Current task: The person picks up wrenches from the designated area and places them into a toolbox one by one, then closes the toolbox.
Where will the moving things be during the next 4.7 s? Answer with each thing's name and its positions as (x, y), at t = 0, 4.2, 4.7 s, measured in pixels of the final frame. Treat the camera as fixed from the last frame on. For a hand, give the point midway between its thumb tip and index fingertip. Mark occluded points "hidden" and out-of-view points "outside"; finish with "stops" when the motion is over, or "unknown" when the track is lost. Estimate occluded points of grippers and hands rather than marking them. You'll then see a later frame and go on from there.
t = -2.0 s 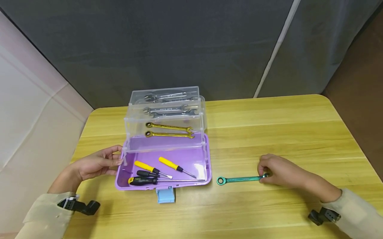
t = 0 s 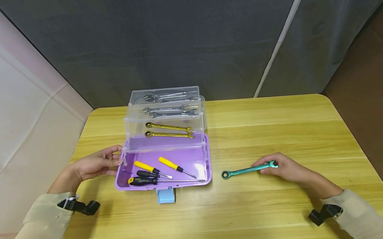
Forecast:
green ratchet wrench: (250, 170) (171, 140) (171, 143)
right hand: (247, 168) (182, 140) (183, 142)

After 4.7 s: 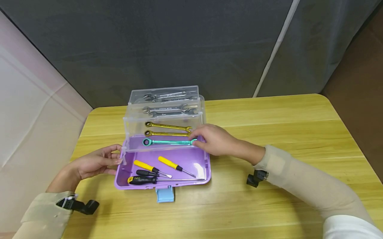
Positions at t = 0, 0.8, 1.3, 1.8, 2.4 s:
left hand: (116, 157) (111, 150) (104, 115) (126, 123) (126, 126)
right hand: (183, 141) (193, 120) (205, 101) (194, 111) (194, 113)

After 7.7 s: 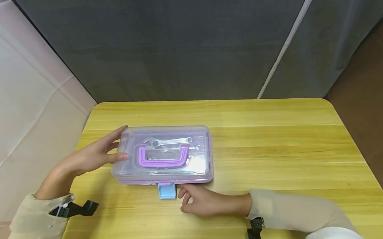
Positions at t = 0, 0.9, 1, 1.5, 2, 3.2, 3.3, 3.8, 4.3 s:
right hand: (170, 195) (157, 191) (157, 189) (156, 189) (160, 194) stops

